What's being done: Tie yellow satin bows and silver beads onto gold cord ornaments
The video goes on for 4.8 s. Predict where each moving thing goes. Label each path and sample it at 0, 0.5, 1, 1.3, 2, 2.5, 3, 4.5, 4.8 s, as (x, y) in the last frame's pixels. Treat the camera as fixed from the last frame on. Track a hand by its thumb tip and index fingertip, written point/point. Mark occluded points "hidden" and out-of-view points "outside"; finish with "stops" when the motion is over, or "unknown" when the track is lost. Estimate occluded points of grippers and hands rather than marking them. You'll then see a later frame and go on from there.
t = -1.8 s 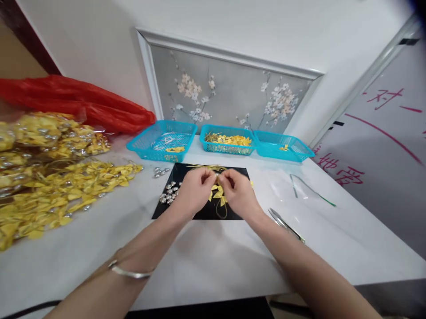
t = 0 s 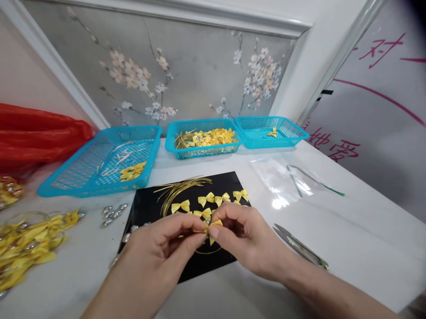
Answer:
yellow satin bow with silver bead and gold cord: (209, 229) (208, 229) (198, 234) (204, 234) (202, 234) (204, 236) (204, 232) (206, 229) (208, 228)
left hand: (207, 232)/(211, 234) (203, 227)/(208, 238) (202, 223)/(201, 230) (207, 225)/(205, 232) (206, 223)/(205, 224) (208, 226)/(205, 228) (212, 233)/(203, 223) (201, 229)/(206, 238) (200, 234)/(211, 232)
right hand: (210, 230)/(215, 236) (207, 229)/(216, 236) (270, 205)/(262, 192) (222, 231)/(208, 243) (225, 235)/(213, 240) (226, 235)/(212, 241) (221, 220)/(214, 235) (214, 228)/(211, 230) (214, 223)/(217, 235)

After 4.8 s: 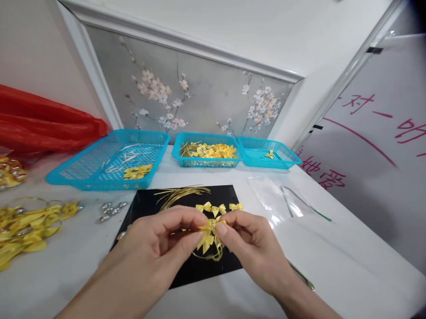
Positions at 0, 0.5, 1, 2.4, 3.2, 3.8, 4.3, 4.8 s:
yellow satin bow with silver bead and gold cord: (210, 228) (210, 226) (211, 224) (206, 234) (181, 223) (215, 222) (218, 231) (217, 233)
left hand: (203, 232)/(213, 231) (200, 228)/(210, 237) (199, 227)/(210, 233) (199, 230)/(210, 247) (173, 215)/(183, 232) (197, 226)/(210, 228) (210, 233)/(218, 224) (211, 234)/(219, 232)
right hand: (216, 224)/(216, 237) (218, 227)/(213, 222) (222, 228)/(214, 223) (212, 243)/(199, 254) unknown

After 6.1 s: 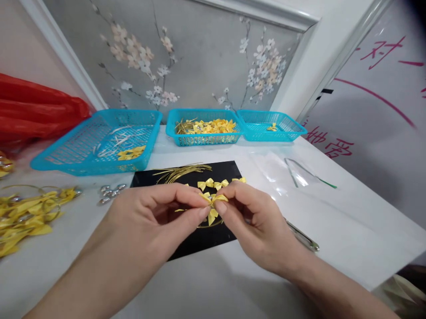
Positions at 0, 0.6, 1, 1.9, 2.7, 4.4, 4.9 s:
yellow satin bow with silver bead and gold cord: (213, 201) (211, 201) (215, 197) (215, 200) (203, 198) (191, 207) (200, 202)
left hand: (207, 207)/(212, 207) (207, 203)/(204, 203) (210, 199)/(209, 198) (204, 205)/(215, 210) (205, 195)/(203, 196) (208, 208)/(202, 222) (202, 192)/(189, 218)
right hand: (219, 204)/(219, 214) (224, 206)/(211, 218) (228, 196)/(225, 197) (219, 195)/(223, 207) (257, 171)/(250, 150) (198, 212)/(180, 223) (227, 201)/(214, 215)

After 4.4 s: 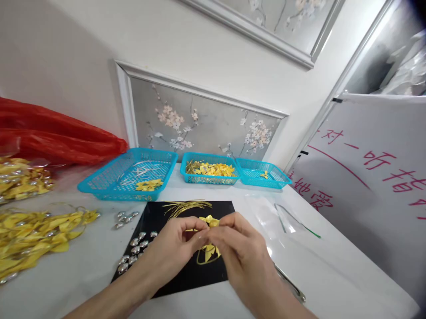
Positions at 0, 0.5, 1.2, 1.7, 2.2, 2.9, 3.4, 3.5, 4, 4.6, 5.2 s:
yellow satin bow with silver bead and gold cord: (208, 231) (213, 230) (214, 230) (213, 230) (213, 231) (214, 230) (213, 229) (213, 229) (211, 238) (214, 236) (209, 219)
left hand: (220, 233)/(214, 245) (217, 221)/(205, 240) (221, 221)/(211, 236) (220, 220)/(210, 237) (217, 223)/(206, 237) (225, 231)/(217, 242) (224, 226)/(212, 233) (223, 223)/(212, 233) (220, 236)/(216, 244) (219, 236)/(219, 248) (212, 220)/(204, 231)
right hand: (214, 234)/(200, 242) (232, 233)/(220, 244) (232, 233)/(221, 243) (232, 233)/(220, 241) (234, 233)/(221, 237) (223, 231)/(217, 238) (233, 230)/(217, 234) (232, 229)/(217, 234) (220, 232)/(207, 230) (220, 227)/(219, 236) (240, 208)/(241, 211)

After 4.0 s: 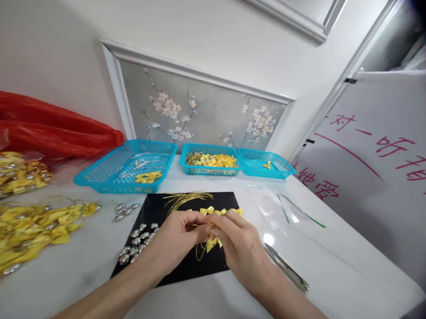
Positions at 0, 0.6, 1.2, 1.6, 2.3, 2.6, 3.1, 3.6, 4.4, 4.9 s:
yellow satin bow with silver bead and gold cord: (209, 230) (212, 228) (207, 212) (213, 215) (216, 220) (208, 216) (208, 211) (207, 215) (209, 224) (205, 220)
left hand: (219, 228)/(215, 236) (218, 228)/(218, 240) (210, 212)/(202, 224) (216, 216)/(211, 227) (211, 222)/(211, 232) (211, 213)/(203, 224) (209, 206)/(200, 213) (208, 206)/(202, 217) (210, 226)/(208, 230) (204, 221)/(204, 226)
right hand: (219, 224)/(205, 222) (218, 219)/(217, 228) (240, 200)/(241, 203) (207, 225)/(214, 230) (225, 216)/(224, 224) (247, 205)/(241, 214) (258, 209)/(256, 215) (261, 207)/(260, 215) (262, 204)/(263, 215) (284, 197)/(287, 207)

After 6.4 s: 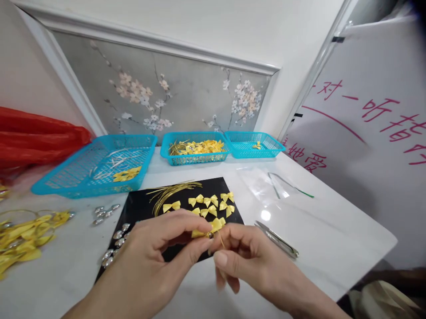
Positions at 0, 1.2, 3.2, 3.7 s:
yellow satin bow with silver bead and gold cord: (206, 233) (207, 224) (206, 218) (184, 202)
metal thread snips: (278, 240) (266, 230) (273, 238) (273, 238)
left hand: (205, 234)/(214, 238) (201, 227)/(208, 233) (207, 224)/(210, 234) (187, 206)/(188, 209)
right hand: (205, 261)/(214, 262) (264, 230)/(265, 228) unknown

